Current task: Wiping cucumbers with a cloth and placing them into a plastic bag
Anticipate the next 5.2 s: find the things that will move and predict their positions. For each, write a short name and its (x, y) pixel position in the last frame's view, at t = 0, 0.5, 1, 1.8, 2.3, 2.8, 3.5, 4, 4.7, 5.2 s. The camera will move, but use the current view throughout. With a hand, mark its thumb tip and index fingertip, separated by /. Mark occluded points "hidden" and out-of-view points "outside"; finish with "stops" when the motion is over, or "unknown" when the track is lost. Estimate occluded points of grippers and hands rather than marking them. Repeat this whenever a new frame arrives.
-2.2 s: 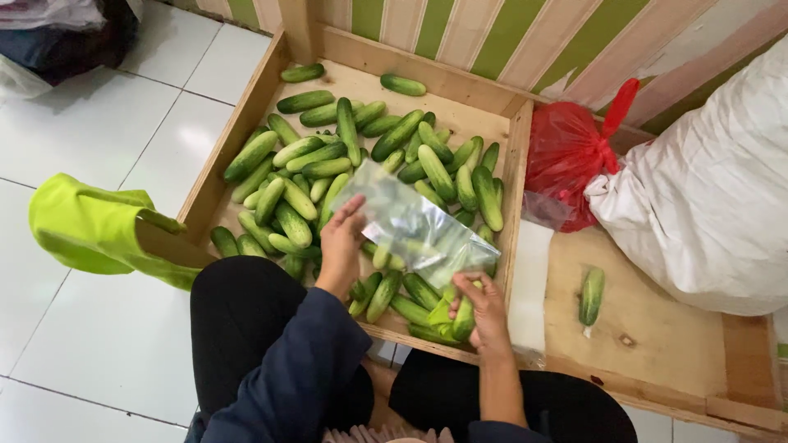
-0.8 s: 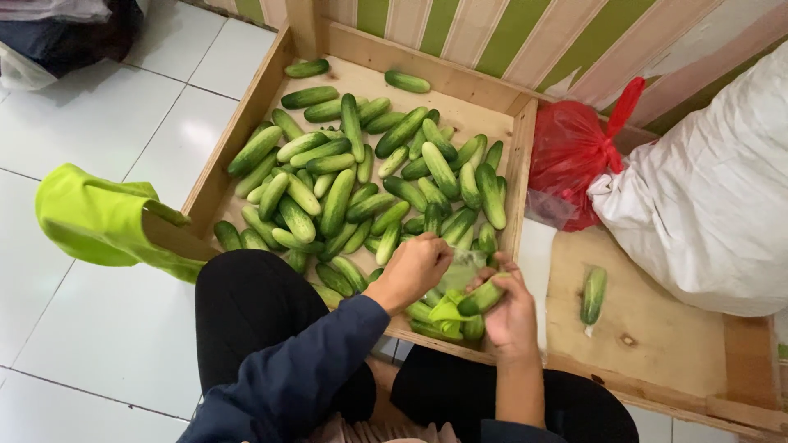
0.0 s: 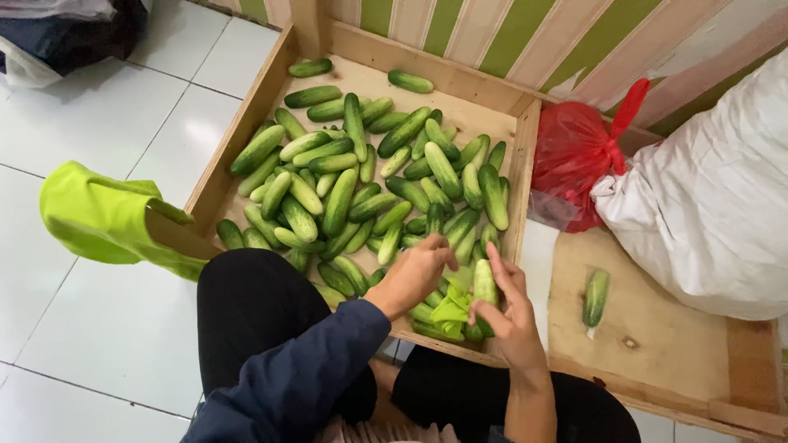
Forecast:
clear plastic bag: (458, 273) (454, 277) (460, 274) (477, 265) (513, 264) (499, 264) (488, 266) (480, 279) (482, 282) (467, 284)
small cucumber: (484, 290) (484, 279) (462, 279) (487, 253) (445, 264) (452, 282) (452, 281) (448, 280) (455, 303) (452, 293)
left hand: (441, 261)/(451, 268) (443, 272)/(461, 253) (454, 264)/(468, 255) (476, 248)/(484, 232) (444, 269)/(439, 231) (440, 298)/(438, 295) (452, 298)/(428, 271) (447, 303)/(456, 262) (473, 321)/(470, 288) (459, 302)/(449, 300)
right hand: (473, 300)/(490, 245) (474, 288)/(480, 265) (480, 267)/(470, 258) (431, 273)/(442, 269) (479, 255)/(467, 252) (480, 260)/(481, 248) (465, 268)/(473, 248) (497, 259)/(497, 256) (483, 253)/(480, 249) (489, 252)/(488, 249)

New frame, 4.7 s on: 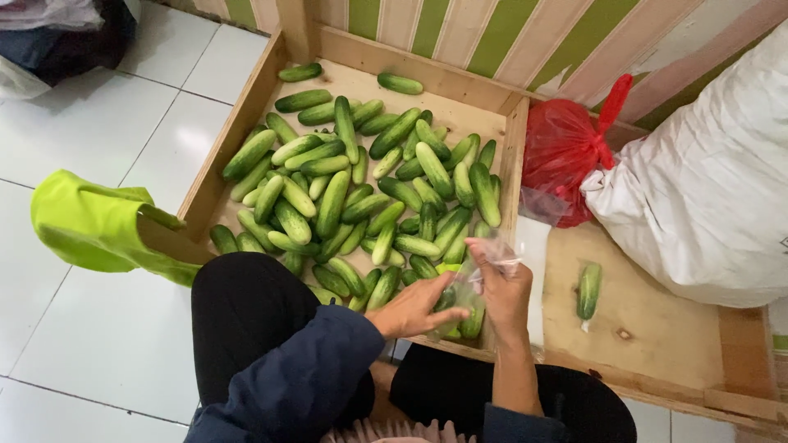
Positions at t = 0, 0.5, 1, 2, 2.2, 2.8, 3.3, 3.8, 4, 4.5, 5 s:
clear plastic bag: (474, 277) (459, 279) (426, 312) (434, 282) (431, 276) (443, 269) (446, 271) (434, 278) (433, 280) (444, 274) (439, 274)
small cucumber: (448, 299) (445, 290) (437, 294) (424, 301) (421, 302) hidden hidden (427, 290) stops
left hand: (466, 316)/(463, 284) (453, 298)/(443, 297) (433, 307)/(436, 305) (439, 279)/(453, 249) (437, 265)/(454, 257) (442, 273)/(431, 266) (447, 275)/(441, 271) (437, 263)/(433, 268) (439, 262)/(436, 270) (449, 277)/(451, 268) (443, 268)/(448, 254)
right hand: (474, 248)/(471, 245) (479, 247)/(479, 244) (462, 312)/(429, 273) (449, 264)/(446, 263) (450, 266)/(443, 268) (444, 277)/(444, 269) (449, 272)/(451, 269) (453, 284)/(476, 251) (447, 282)/(468, 253) (450, 275)/(456, 266) (449, 269)/(449, 264)

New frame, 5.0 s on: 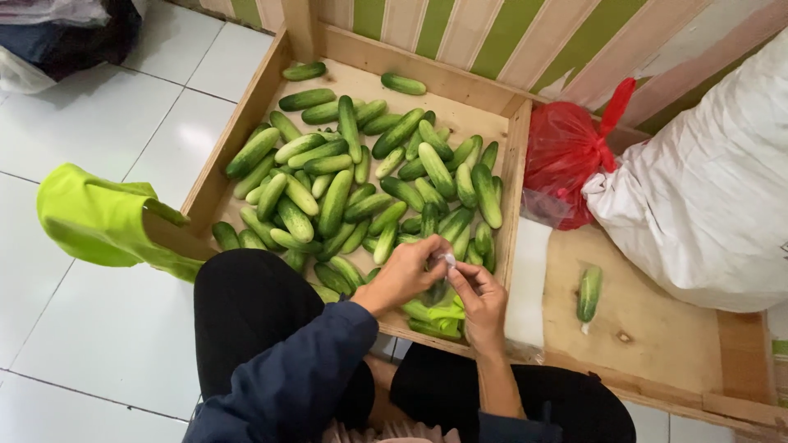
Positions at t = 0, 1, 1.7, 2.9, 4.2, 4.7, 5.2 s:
clear plastic bag: (441, 273) (463, 269) (559, 307) (567, 312) (564, 343) stops
small cucumber: (433, 290) (466, 278) (556, 313) (568, 311) (564, 341) (558, 341) (558, 341)
small lime green cloth: (446, 314) (446, 314) (446, 314) (446, 314) (446, 314) (446, 314) (421, 301)
cucumber wrapped in plastic: (589, 294) (589, 294) (589, 294) (589, 294) (582, 334) stops
left hand: (445, 268)/(450, 254) (454, 255)/(455, 253) (564, 299)/(557, 272) (551, 329)/(549, 310) (536, 351)/(551, 339) (409, 249)/(419, 243) (389, 251)/(375, 236)
right hand: (451, 269)/(452, 263) (448, 271)/(464, 245) (556, 290)/(558, 274) (577, 323)/(577, 307) (577, 359)/(561, 349) (470, 281)/(463, 279) (442, 303)/(442, 298)

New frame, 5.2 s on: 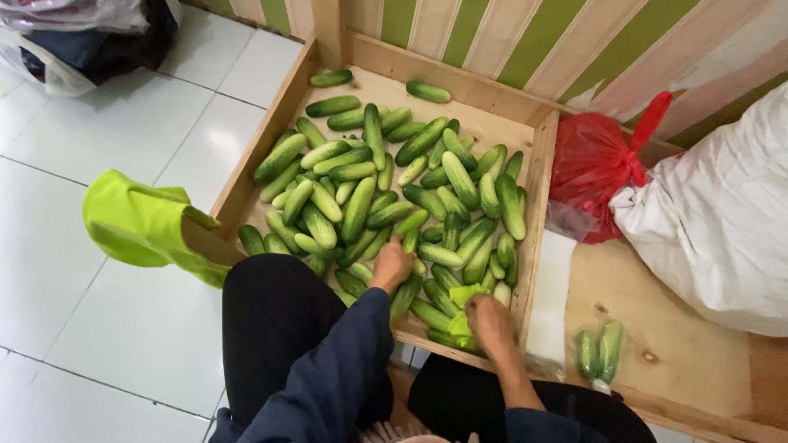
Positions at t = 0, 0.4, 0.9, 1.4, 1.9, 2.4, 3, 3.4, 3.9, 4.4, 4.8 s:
small lime green cloth: (463, 309) (468, 285) (481, 293) (473, 270) (463, 283) (473, 274) (505, 286) (446, 289) (468, 305) (470, 288) (453, 291)
green cucumber: (410, 241) (436, 250) (438, 255) (458, 302) hidden hidden (459, 290) (440, 298) (468, 282) (435, 279) (446, 310)
left hand: (416, 256)/(402, 241) (430, 252)/(437, 242) (433, 252)/(438, 244) (467, 284)/(473, 276) (463, 296)/(467, 278) (463, 308)/(471, 281) (454, 277)/(458, 284) (446, 283)/(451, 296) (464, 288)/(462, 275) (429, 261)/(446, 272) (454, 287)/(460, 289)
right hand: (469, 311)/(469, 306) (481, 283)/(495, 269) (493, 275)/(496, 294) (470, 268)/(485, 249) (465, 279)/(457, 269) (473, 276)/(475, 263) (541, 266)/(530, 266) (449, 278)/(449, 286) (492, 274)/(476, 293) (489, 279)/(488, 269) (464, 280)/(463, 260)

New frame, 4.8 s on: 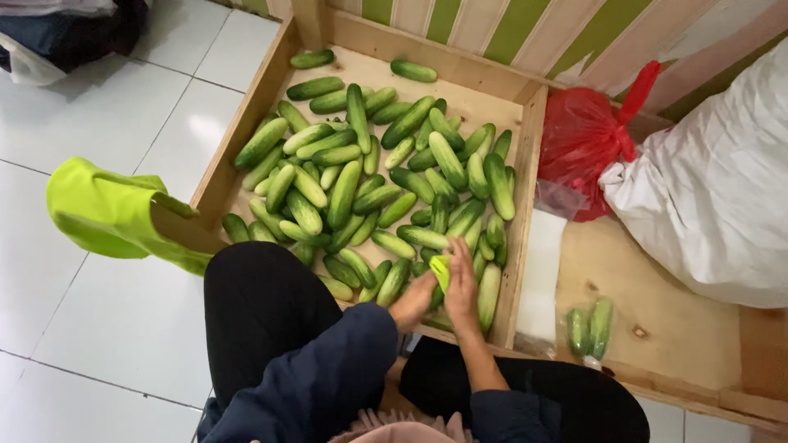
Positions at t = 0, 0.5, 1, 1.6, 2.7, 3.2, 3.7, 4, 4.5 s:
small lime green cloth: (441, 271) (448, 269) (476, 272) (451, 277) (468, 260) (439, 264) (446, 263) (447, 268) (448, 276)
green cucumber: (436, 290) (447, 285) (459, 279) (448, 279) (458, 281) (432, 285) (432, 294) (420, 291) (424, 279)
left hand: (443, 267)/(451, 269) (436, 268)/(444, 269) (455, 283)/(459, 261) (452, 296)/(456, 266) (459, 290)/(460, 269) (425, 266)/(436, 262) (439, 267)/(447, 270) (431, 260)/(444, 266) (427, 271)/(437, 252)
right hand: (452, 260)/(452, 240) (451, 263)/(476, 250) (476, 253)/(465, 253) (467, 257)/(453, 263) (487, 252)/(469, 254) (440, 268)/(444, 247) (455, 258)/(461, 237) (443, 258)/(447, 237) (446, 257)/(447, 241)

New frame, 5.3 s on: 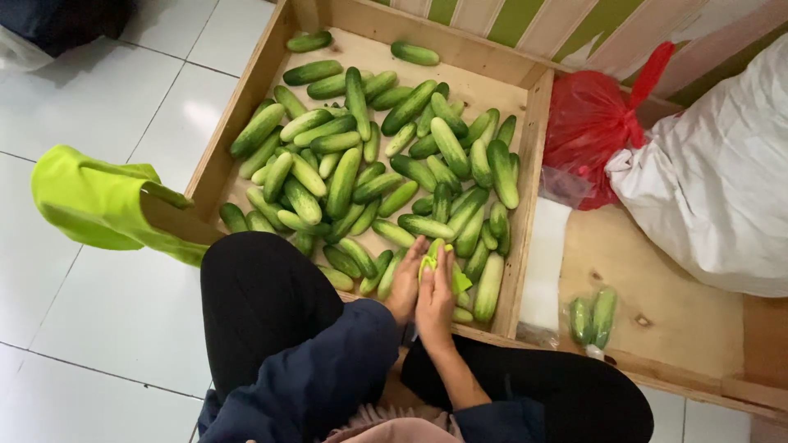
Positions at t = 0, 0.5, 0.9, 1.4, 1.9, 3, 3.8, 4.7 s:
small lime green cloth: (446, 268) (445, 257) (451, 272) (472, 270) (466, 269) (466, 275) (436, 266) (454, 259)
green cucumber: (435, 251) (437, 272) (439, 288) (449, 273) (450, 277) (452, 271) (418, 245) (442, 280)
left hand: (425, 260)/(421, 235) (434, 265)/(426, 234) (446, 267)/(449, 251) (455, 281)/(454, 249) (455, 288)/(455, 245) (454, 280)/(462, 253) (426, 248)/(414, 224) (447, 268)/(455, 259)
right hand: (430, 268)/(443, 243) (453, 262)/(464, 242) (463, 260)/(477, 242) (500, 256)/(499, 241) (479, 254)/(472, 257) (489, 250)/(464, 246) (428, 272)/(439, 254) (452, 270)/(475, 240)

